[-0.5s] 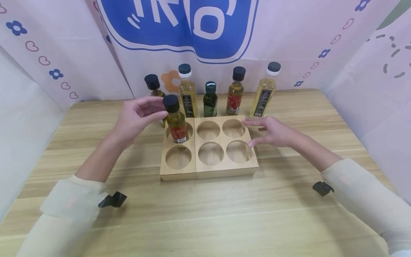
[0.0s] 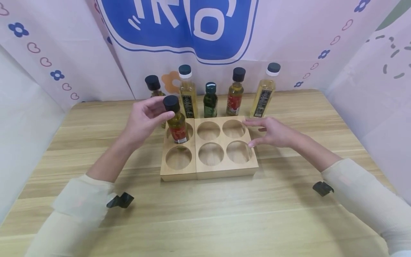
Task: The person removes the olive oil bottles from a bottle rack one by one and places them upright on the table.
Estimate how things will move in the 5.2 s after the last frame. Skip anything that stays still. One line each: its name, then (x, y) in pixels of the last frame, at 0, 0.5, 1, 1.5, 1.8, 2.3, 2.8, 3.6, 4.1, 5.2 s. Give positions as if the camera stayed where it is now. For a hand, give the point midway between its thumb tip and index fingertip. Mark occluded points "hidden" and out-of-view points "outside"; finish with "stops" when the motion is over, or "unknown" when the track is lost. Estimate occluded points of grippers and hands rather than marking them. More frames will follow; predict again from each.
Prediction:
olive oil bottle with red label and black cap: (177, 122) (176, 122) (176, 122) (175, 121) (174, 119) (165, 112) (145, 108) (131, 108) (135, 110) (137, 108)
left hand: (169, 108) (169, 105) (168, 105) (167, 103) (164, 97) (150, 84) (125, 75) (111, 81) (118, 84) (121, 85)

